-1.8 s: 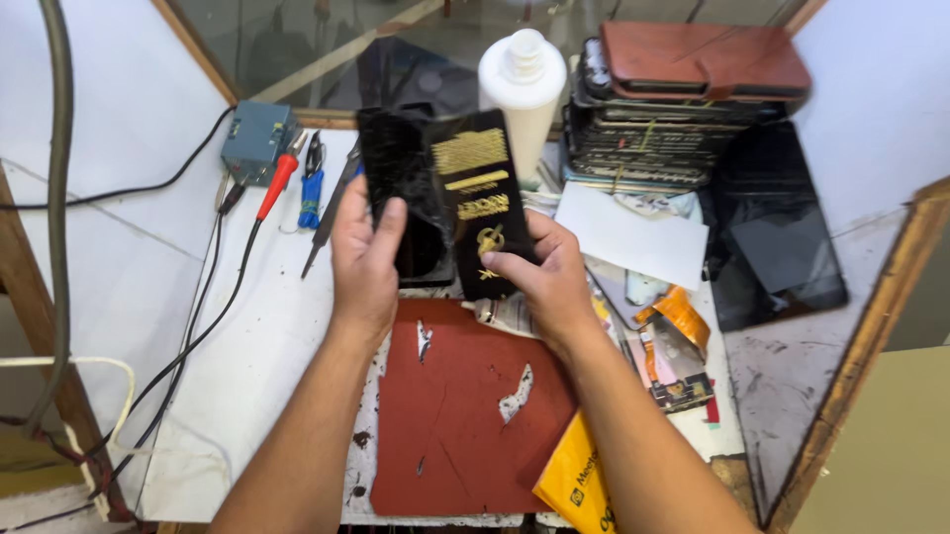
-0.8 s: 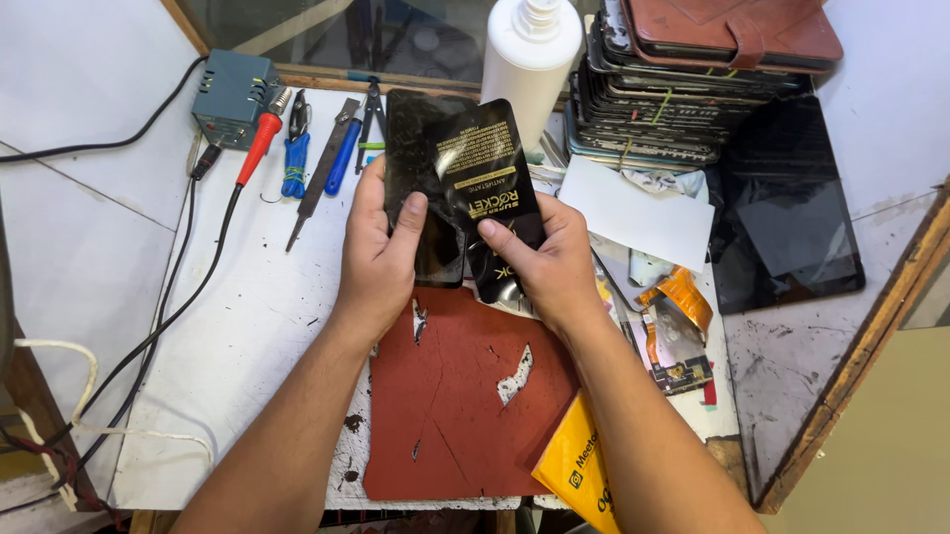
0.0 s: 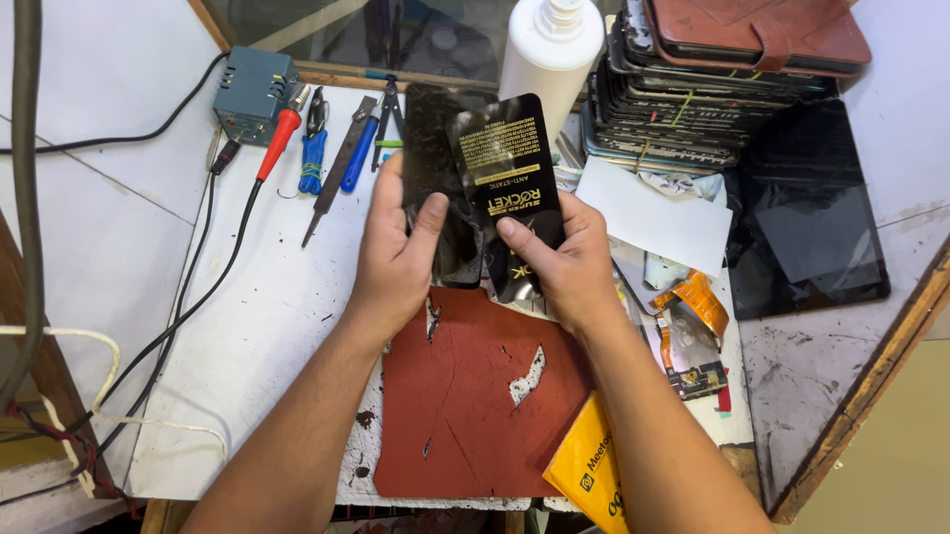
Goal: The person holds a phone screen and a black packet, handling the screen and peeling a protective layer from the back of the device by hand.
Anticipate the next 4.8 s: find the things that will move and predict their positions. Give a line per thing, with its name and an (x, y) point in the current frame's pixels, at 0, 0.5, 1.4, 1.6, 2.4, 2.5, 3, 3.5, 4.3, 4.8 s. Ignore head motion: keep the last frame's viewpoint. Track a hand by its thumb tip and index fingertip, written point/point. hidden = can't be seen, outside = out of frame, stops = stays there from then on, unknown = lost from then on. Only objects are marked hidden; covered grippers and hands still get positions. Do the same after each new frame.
black phone screen: (442, 185) (462, 199) (476, 219) (450, 184) (465, 204) (458, 193) (477, 227) (441, 193) (455, 203) (443, 192)
black packet with gold lettering: (511, 193) (516, 203) (507, 216) (521, 189) (509, 202) (510, 193) (504, 214) (514, 191) (508, 200) (519, 190)
left hand: (444, 196)/(434, 144) (462, 209)/(452, 158) (473, 222)/(472, 170) (454, 197)/(443, 147) (462, 208)/(463, 168) (448, 195)/(457, 159) (463, 209)/(485, 190) (439, 195)/(437, 154) (456, 202)/(461, 175) (438, 191)/(447, 166)
right hand: (504, 229)/(504, 209) (515, 236)/(509, 220) (503, 241)/(501, 224) (511, 217)/(511, 195) (502, 231)/(502, 214) (508, 224)/(506, 207) (508, 243)/(502, 232) (507, 217)/(504, 206) (500, 230)/(500, 218) (503, 222)/(503, 207)

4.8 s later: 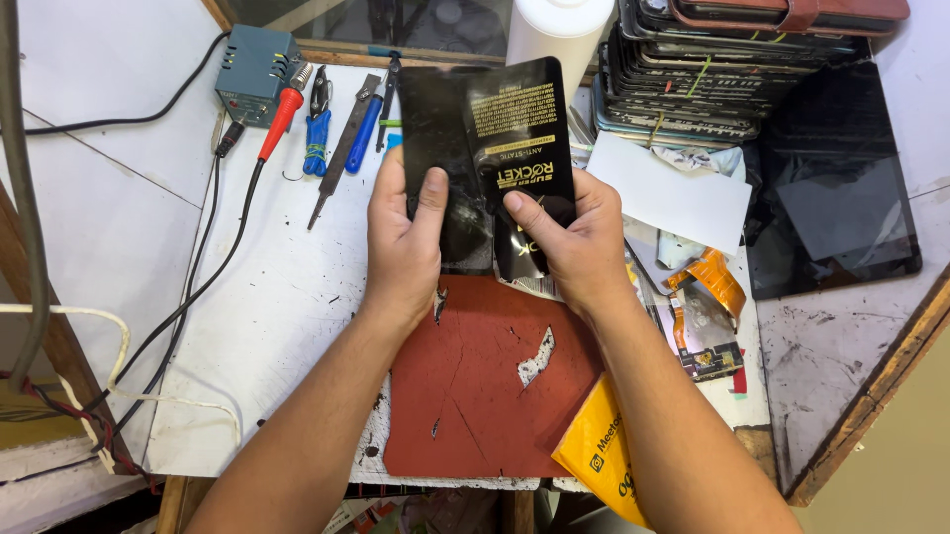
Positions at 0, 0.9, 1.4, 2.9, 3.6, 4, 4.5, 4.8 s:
black phone screen: (445, 169) (466, 185) (451, 164) (454, 176) (465, 197) (471, 196) (457, 172) (454, 172)
black packet with gold lettering: (524, 166) (520, 179) (516, 157) (518, 179) (504, 192) (509, 191) (530, 171) (529, 167)
left hand: (440, 168)/(449, 142) (474, 187)/(478, 169) (453, 169)/(461, 153) (476, 194)/(454, 135) (484, 212)/(470, 149) (488, 211)/(474, 152) (480, 190)/(460, 144) (479, 190)/(456, 141)
right hand: (508, 199)/(508, 185) (511, 211)/(511, 196) (571, 163)/(539, 156) (502, 206)/(504, 191) (494, 221)/(494, 200) (498, 219)/(500, 200) (514, 200)/(519, 183) (516, 198)/(518, 176)

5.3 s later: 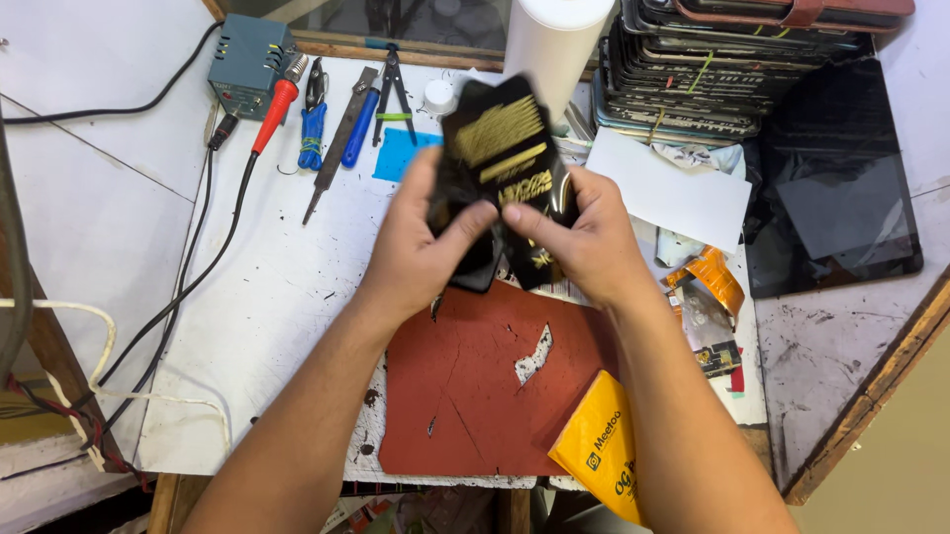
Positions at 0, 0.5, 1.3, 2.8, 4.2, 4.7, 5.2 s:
black phone screen: (472, 190) (480, 197) (459, 180) (465, 183) (464, 135) (468, 135) (461, 143)
black packet with gold lettering: (518, 181) (512, 190) (525, 173) (539, 176) (598, 145) (558, 156) (542, 161)
left hand: (492, 207)/(472, 146) (500, 212)/(483, 147) (481, 196)/(463, 153) (485, 188)/(479, 149) (427, 163)/(438, 141) (424, 164)/(431, 136) (440, 170)/(439, 139)
right hand: (510, 212)/(514, 196) (507, 218)/(515, 208) (511, 199)/(513, 178) (525, 201)/(521, 183) (587, 150)/(581, 142) (544, 169)/(541, 167) (533, 178)/(530, 177)

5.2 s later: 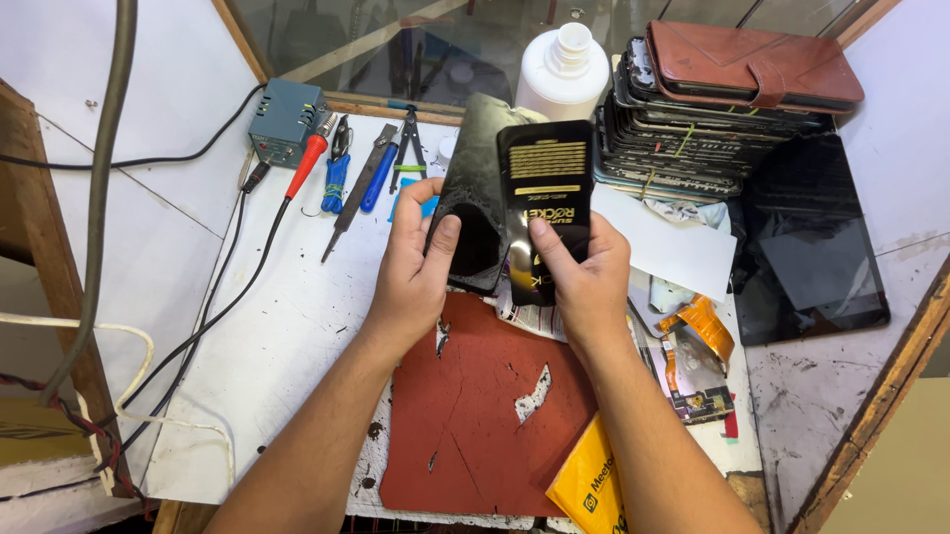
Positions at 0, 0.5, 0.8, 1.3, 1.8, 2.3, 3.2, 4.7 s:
black phone screen: (475, 193) (482, 200) (468, 184) (480, 205) (469, 211) (476, 206) (471, 210) (487, 204)
black packet with gold lettering: (546, 211) (541, 217) (541, 266) (517, 212) (510, 210) (510, 203) (508, 204) (541, 215)
brown leather flip phone case: (753, 65) (753, 65) (753, 65) (793, 64) (787, 71) (808, 64) (803, 66) (762, 64)
left hand: (456, 216)/(456, 188) (453, 212)/(455, 188) (589, 168)/(594, 128) (757, 85)/(797, 71) (788, 99)/(801, 67) (798, 70)/(799, 48) (793, 72)/(794, 61) (461, 175)/(410, 128)
right hand: (538, 225)/(535, 224) (530, 244)/(532, 204) (519, 258)/(520, 221) (519, 256)/(522, 236) (510, 263)/(522, 235) (517, 259)/(517, 243) (515, 257)/(520, 235) (530, 242)/(532, 210)

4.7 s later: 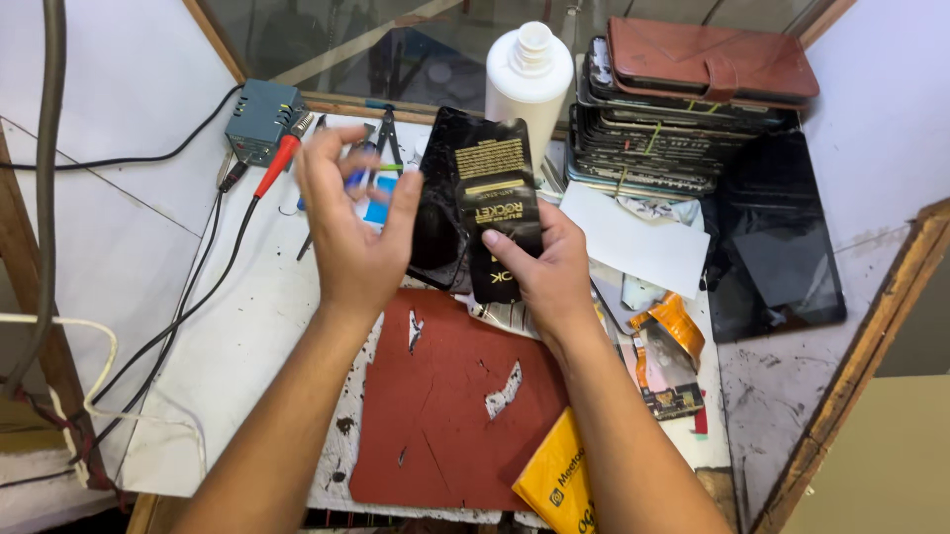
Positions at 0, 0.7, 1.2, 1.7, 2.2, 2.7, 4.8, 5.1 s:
black phone screen: (445, 200) (447, 209) (441, 208) (434, 194) (435, 200) (434, 198) (439, 168) (439, 165)
black packet with gold lettering: (499, 211) (491, 215) (492, 216) (501, 209) (494, 212) (493, 210) (472, 162) (474, 156)
brown leather flip phone case: (711, 59) (711, 59) (711, 59) (711, 59) (711, 59) (711, 59) (733, 65) (740, 61)
left hand: (412, 172)/(359, 126) (440, 217)/(435, 175) (439, 216)/(429, 165) (433, 207)/(415, 155) (430, 205)/(421, 160) (428, 202)/(424, 160) (672, 78)/(710, 66) unknown
right hand: (488, 237)/(491, 205) (478, 240)/(485, 212) (477, 244)/(481, 227) (481, 236)/(489, 215) stops

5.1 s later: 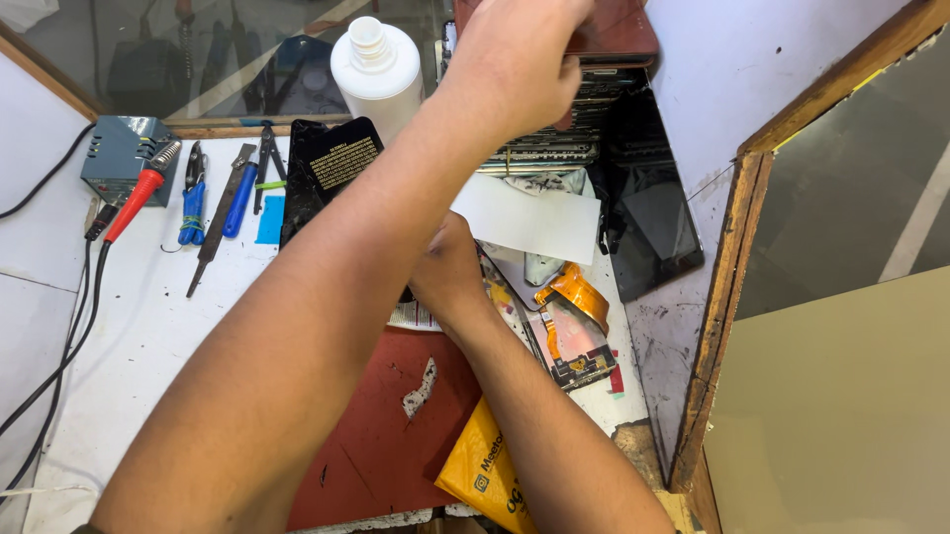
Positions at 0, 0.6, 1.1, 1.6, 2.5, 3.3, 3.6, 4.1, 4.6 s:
black phone screen: (309, 184) (309, 176) (305, 179) (304, 190) (306, 189) (302, 204) (334, 214) (303, 226) (327, 237)
black packet with gold lettering: (346, 169) (338, 154) (335, 158) (339, 166) (343, 169) (344, 176) (384, 211) (360, 225) (376, 232)
right hand: (376, 242)/(374, 230) (385, 234)/(378, 226) (383, 241)/(377, 227) (370, 242)/(371, 234) (374, 243)/(375, 236) (378, 245)/(376, 235) (387, 230)/(380, 215) (365, 250)/(365, 218) (367, 263)/(367, 244)

